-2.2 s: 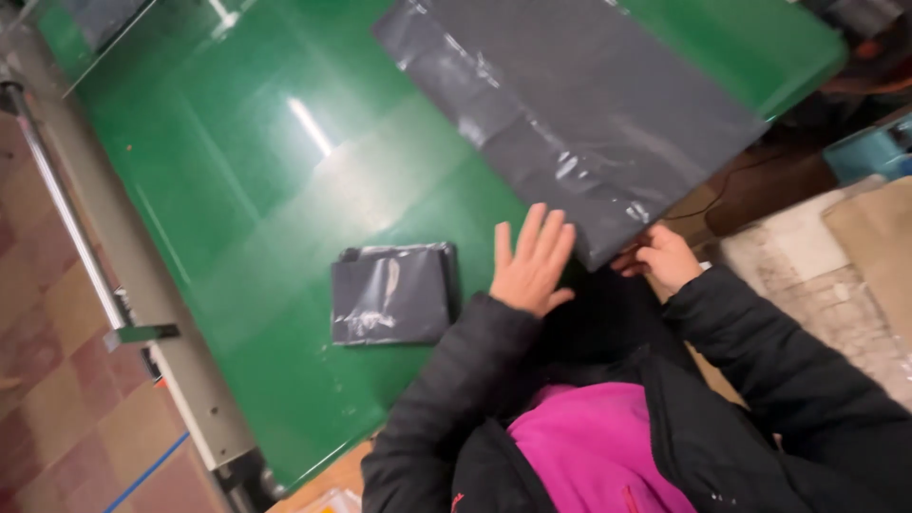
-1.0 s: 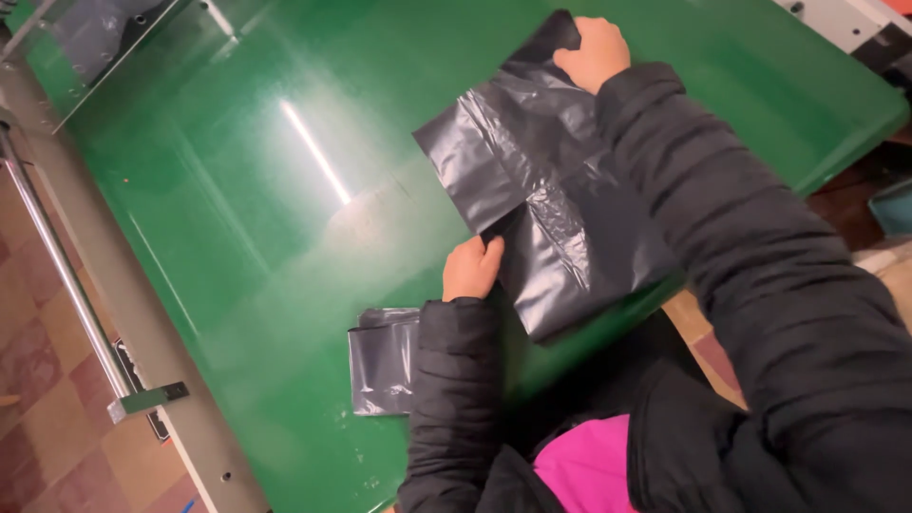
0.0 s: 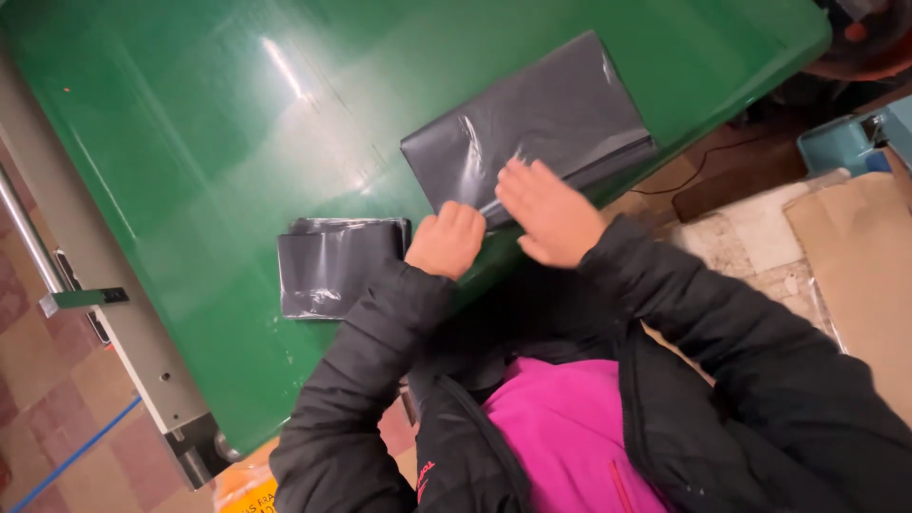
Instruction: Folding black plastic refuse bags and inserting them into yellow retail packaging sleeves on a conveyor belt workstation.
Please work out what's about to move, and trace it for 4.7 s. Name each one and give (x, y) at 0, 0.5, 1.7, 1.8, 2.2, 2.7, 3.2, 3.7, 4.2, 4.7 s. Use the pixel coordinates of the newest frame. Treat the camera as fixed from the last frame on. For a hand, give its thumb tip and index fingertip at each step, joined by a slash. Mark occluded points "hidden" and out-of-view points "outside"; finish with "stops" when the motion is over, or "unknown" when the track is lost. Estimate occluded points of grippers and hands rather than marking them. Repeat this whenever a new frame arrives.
black refuse bag bundle: (527, 131) (574, 144) hidden hidden hidden hidden (584, 185) (565, 204) (521, 220) (513, 195)
yellow printed packaging sleeve: hidden (280, 469) (284, 499) (288, 496) (288, 497) outside (437, 109) (453, 97) (460, 86) (457, 97)
left hand: (483, 243)/(473, 213) (497, 113)/(513, 148) (334, 486)/(321, 493) (343, 480)/(329, 489) (343, 481)/(332, 490) (251, 510)/(244, 506) (470, 168)/(460, 163) (499, 152)/(493, 142) (509, 159)/(505, 143) (443, 185)/(435, 182)
right hand: (533, 234)/(508, 189) (621, 187)/(608, 170) unknown

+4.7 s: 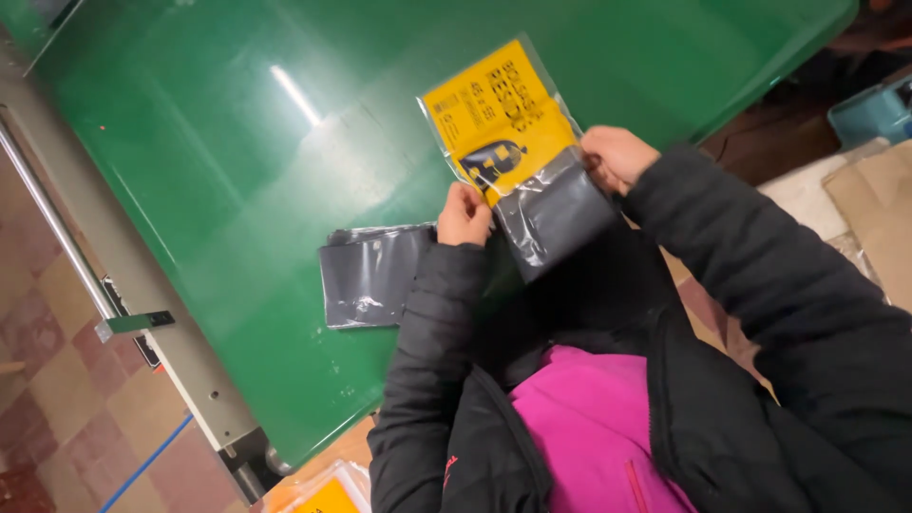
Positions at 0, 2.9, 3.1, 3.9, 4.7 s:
folded black refuse bag bundle: (373, 276) hidden hidden (525, 283) (477, 310)
yellow printed packaging sleeve: (496, 121) hidden hidden (551, 149) (551, 149)
yellow printed packaging sleeve: hidden outside outside (387, 228) (368, 217)
left hand: (482, 207)/(474, 204) outside outside (428, 254)/(423, 250) (448, 231)/(442, 223)

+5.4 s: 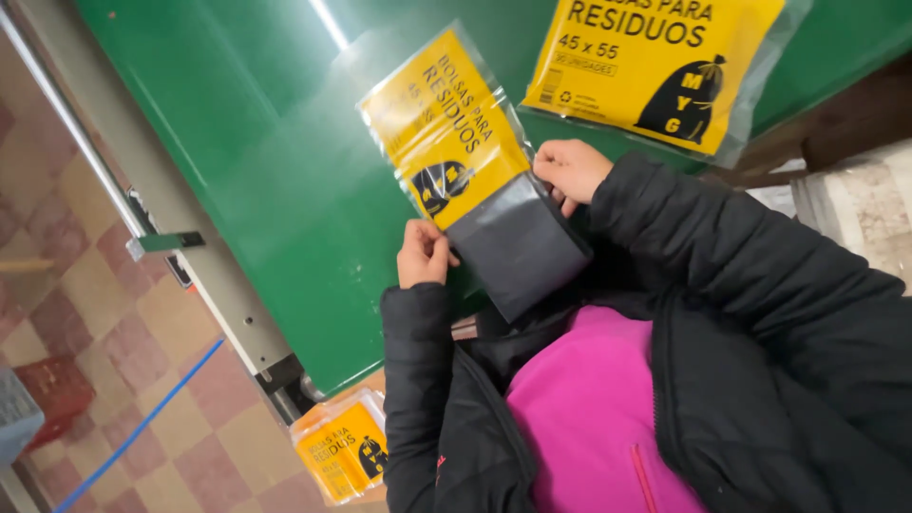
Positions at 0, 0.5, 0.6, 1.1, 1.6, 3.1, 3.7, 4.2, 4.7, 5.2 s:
folded black refuse bag bundle: (519, 245) (554, 287) (550, 257) hidden hidden hidden hidden hidden hidden hidden
yellow printed packaging sleeve: (656, 64) (656, 64) (656, 64) (656, 64) (656, 64) outside outside outside outside outside
yellow printed packaging sleeve: (445, 131) (516, 198) (523, 192) (609, 2) (628, 46) outside (904, 236) outside outside outside
left hand: (445, 238)/(439, 238) (491, 309)/(485, 302) (475, 291)/(467, 280) (541, 126)/(526, 115) (689, 55)/outside outside outside outside outside outside
right hand: (536, 169)/(538, 179) (600, 225)/(601, 235) (598, 167)/(603, 185) outside outside/(744, 1) outside outside outside outside outside

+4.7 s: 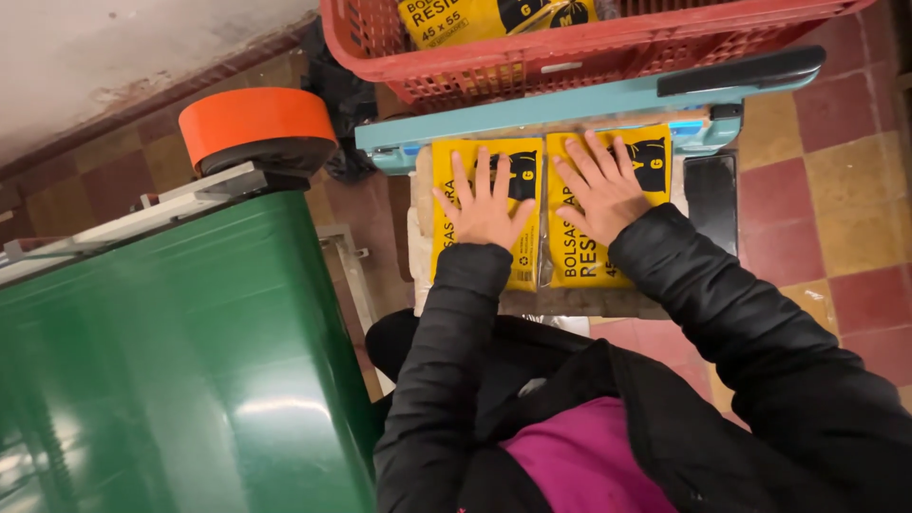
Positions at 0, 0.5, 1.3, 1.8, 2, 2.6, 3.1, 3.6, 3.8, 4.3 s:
yellow printed packaging sleeve: (608, 208) (606, 211) (606, 211) (606, 211) (606, 211) (606, 211) (608, 218) (626, 198) (651, 237) (613, 226)
yellow printed packaging sleeve: (486, 212) (483, 213) (483, 213) (483, 213) (483, 213) (498, 211) (507, 198) (506, 211) (513, 239) (481, 253)
light blue heat sealer arm: (590, 103) (590, 103) (537, 125) (523, 125) (525, 124) (531, 121) (562, 120) stops
left hand: (533, 202)/(504, 156) (548, 199)/(527, 157) (604, 250)/(592, 196) (576, 292)/(586, 265) (561, 291)/(563, 274) (456, 218)/(425, 210) (452, 197)/(443, 196) (490, 221)/(478, 211) (485, 244)/(470, 234) (455, 257)/(448, 249)
right hand: (558, 211)/(559, 158) (587, 166)/(580, 138) (616, 108)/(618, 93) (624, 106)/(625, 91) (622, 105)/(625, 92) (626, 102)/(631, 90) (671, 166)/(675, 169) (653, 192)/(666, 173) (678, 227)/(679, 195) (648, 211)/(650, 195)

